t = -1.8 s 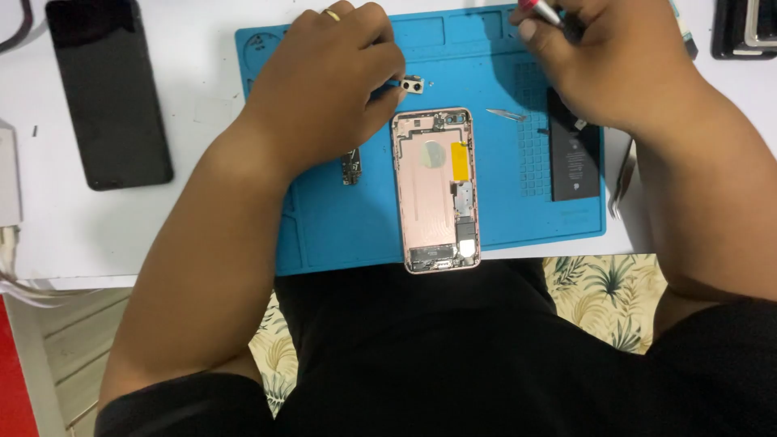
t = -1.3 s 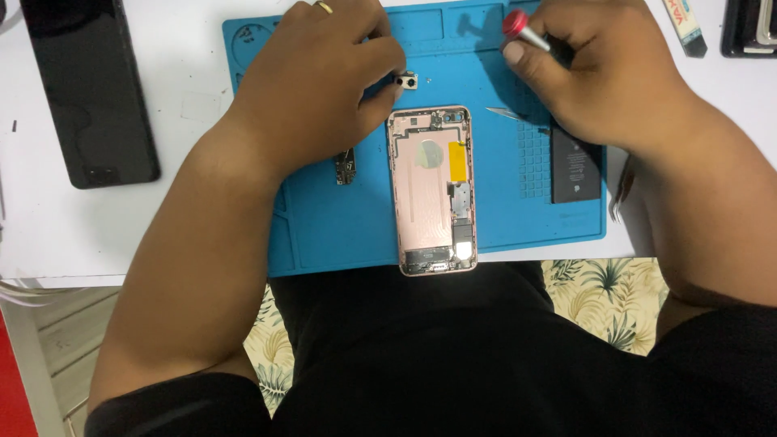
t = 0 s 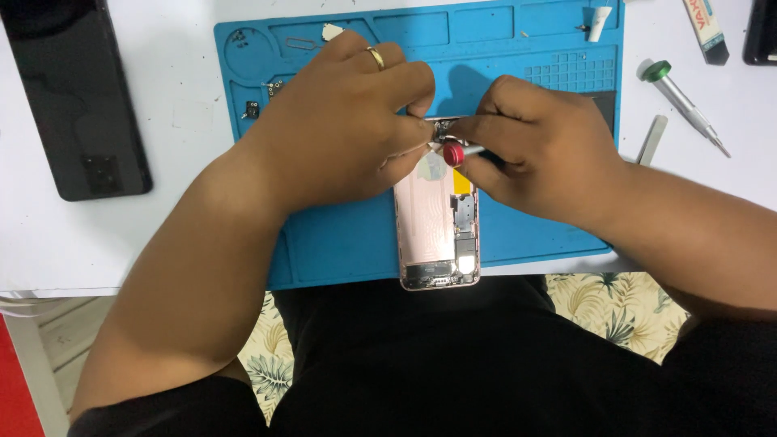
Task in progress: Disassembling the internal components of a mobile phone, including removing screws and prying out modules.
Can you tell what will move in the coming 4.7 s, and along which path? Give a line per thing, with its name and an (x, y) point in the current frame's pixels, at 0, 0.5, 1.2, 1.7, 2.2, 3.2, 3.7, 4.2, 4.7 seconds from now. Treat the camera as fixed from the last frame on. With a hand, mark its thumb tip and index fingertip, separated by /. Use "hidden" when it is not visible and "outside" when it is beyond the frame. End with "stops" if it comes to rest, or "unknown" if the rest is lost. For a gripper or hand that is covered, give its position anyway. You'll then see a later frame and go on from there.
silver precision screwdriver with red cap: (474, 149) (468, 157) (467, 164) (471, 167) (698, 10) (567, 33) (564, 38) stops
left hand: (423, 128)/(394, 141) (420, 127)/(385, 143) (418, 130)/(394, 140) (418, 136)/(403, 136) (422, 149)/(408, 135) (422, 150)/(417, 131) (422, 152)/(417, 134) (422, 151)/(408, 138) (423, 149)/(405, 138)
right hand: (451, 147)/(447, 128) (458, 147)/(445, 131) (460, 154)/(450, 130) (469, 159)/(450, 130) outside/(712, 8) (547, 28)/outside (543, 41)/outside (544, 42)/outside (549, 38)/(617, 4)

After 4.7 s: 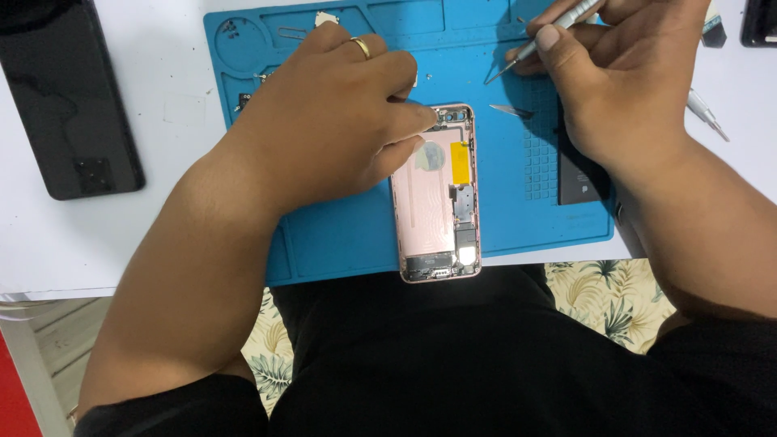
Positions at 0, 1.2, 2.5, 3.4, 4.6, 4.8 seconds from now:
silver precision screwdriver with red cap: (560, 24) (562, 24) (606, 127) (513, 175) (574, 141) (551, 145)
left hand: (420, 140)/(401, 129) (420, 139)/(406, 129) (416, 145)/(417, 113) (405, 142)/(414, 115) (402, 150)/(404, 117) (403, 154)/(407, 118)
right hand: (545, 23)/outside (545, 25)/outside (601, 116)/(656, 110) (502, 175)/(528, 191) (572, 148)/(562, 108) (544, 146)/(549, 130)

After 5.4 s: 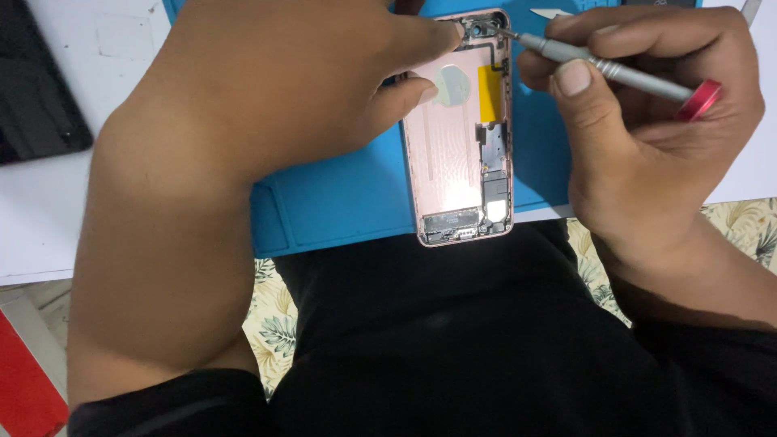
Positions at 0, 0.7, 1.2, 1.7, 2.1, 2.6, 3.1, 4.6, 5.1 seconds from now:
silver precision screwdriver with red cap: (611, 69) (576, 75) (572, 73) (619, 69) (644, 62) (707, 66) (670, 91) (602, 103) (601, 102)
left hand: (413, 84)/(418, 39) (418, 82)/(420, 40) (420, 80)/(411, 44) (438, 27)/(417, 6) (491, 53)/(469, 35) (499, 42)/(452, 57) (500, 41)/(471, 48) (502, 51)/(475, 41) (504, 51)/(472, 43)
right hand: (567, 57)/(609, 42) (535, 66)/(565, 48) (531, 67)/(565, 49) (596, 61)/(660, 26) (640, 58)/(690, 18) (704, 75)/(700, 40) (702, 123)/(701, 76) (596, 102)/(599, 71) (592, 100)/(596, 73)

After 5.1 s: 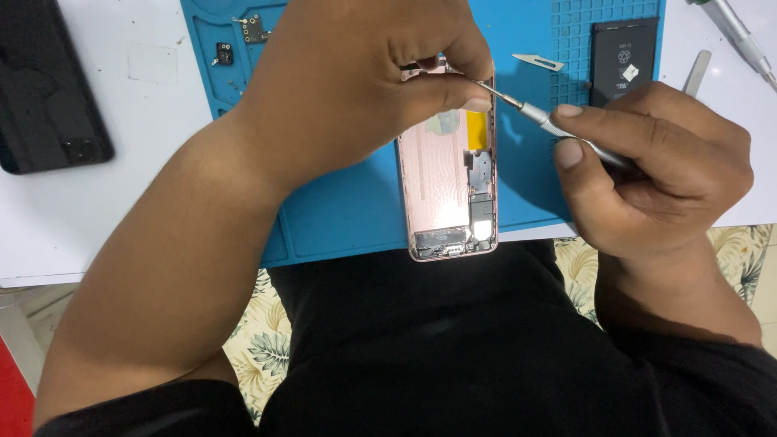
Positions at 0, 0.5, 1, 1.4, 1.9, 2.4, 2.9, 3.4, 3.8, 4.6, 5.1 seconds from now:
silver precision screwdriver with red cap: (573, 136) (575, 135) (558, 132) (550, 116) (545, 124) (541, 127) (543, 126) (546, 124) stops
left hand: (488, 90)/(461, 82) (484, 86)/(467, 62) (429, 82)/(404, 51) (422, 103)/(422, 70) (417, 114)/(421, 71) (425, 114)/(420, 67) (422, 118)/(436, 69) (425, 118)/(426, 66) (425, 119)/(429, 77) (429, 113)/(443, 69) (432, 106)/(429, 88)
right hand: (565, 134)/(568, 111) (569, 133)/(572, 108) (560, 126)/(550, 112) (555, 115)/(544, 105) (533, 131)/(536, 108) (529, 134)/(532, 110) (530, 132)/(534, 109) (532, 129)/(537, 108) (535, 131)/(538, 110) (536, 129)/(540, 108) (541, 127)/(543, 106)

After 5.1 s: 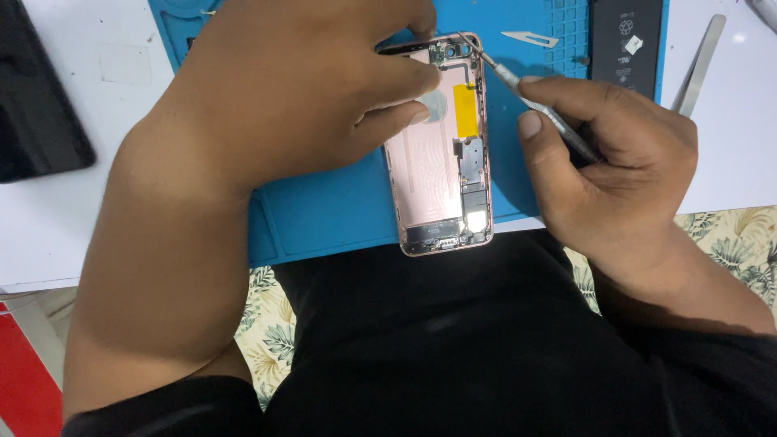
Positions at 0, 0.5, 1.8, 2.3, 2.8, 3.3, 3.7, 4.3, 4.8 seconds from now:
silver precision screwdriver with red cap: (540, 106) (540, 106) (539, 106) (519, 122) (505, 119) stops
left hand: (413, 93)/(408, 75) (414, 94)/(415, 68) (410, 99)/(414, 54) (412, 110)/(416, 51) (405, 111)/(405, 50) stops
right hand: (530, 111)/(532, 88) (531, 112)/(532, 90) (529, 114)/(529, 88) (511, 127)/(505, 107) (498, 120)/(491, 101) (491, 117)/(489, 101) (492, 121)/(491, 98) stops

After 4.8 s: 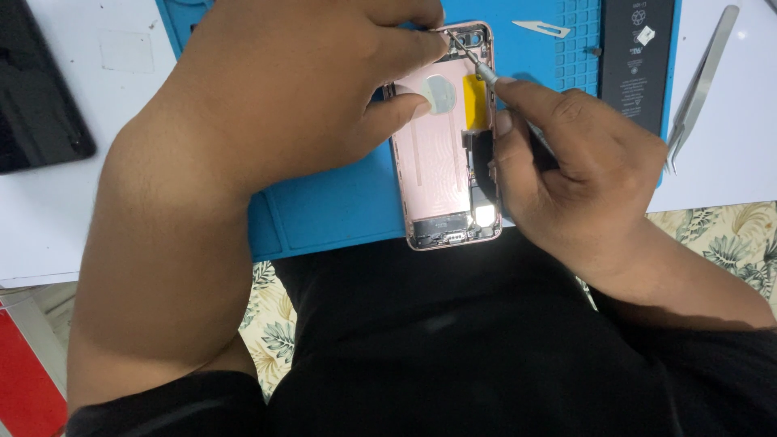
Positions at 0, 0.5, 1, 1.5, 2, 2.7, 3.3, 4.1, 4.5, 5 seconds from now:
silver precision screwdriver with red cap: (516, 107) (516, 106) (514, 107) (514, 108) (514, 108) (498, 100) (491, 102) (488, 102) stops
left hand: (411, 103)/(418, 41) (413, 101)/(414, 43) (411, 103)/(421, 40) (410, 102)/(423, 38) (413, 100)/(420, 40) (412, 104)/(428, 40) (410, 109)/(416, 51) (408, 106)/(415, 47) (407, 109)/(410, 55) (407, 114)/(404, 58)
right hand: (504, 113)/(506, 86) (502, 110)/(503, 87) (507, 110)/(504, 87) (505, 110)/(505, 90) (504, 110)/(501, 91) (507, 108)/(502, 89) (508, 115)/(502, 88) (504, 119)/(500, 91) (498, 124)/(498, 90) (487, 115)/(500, 88)

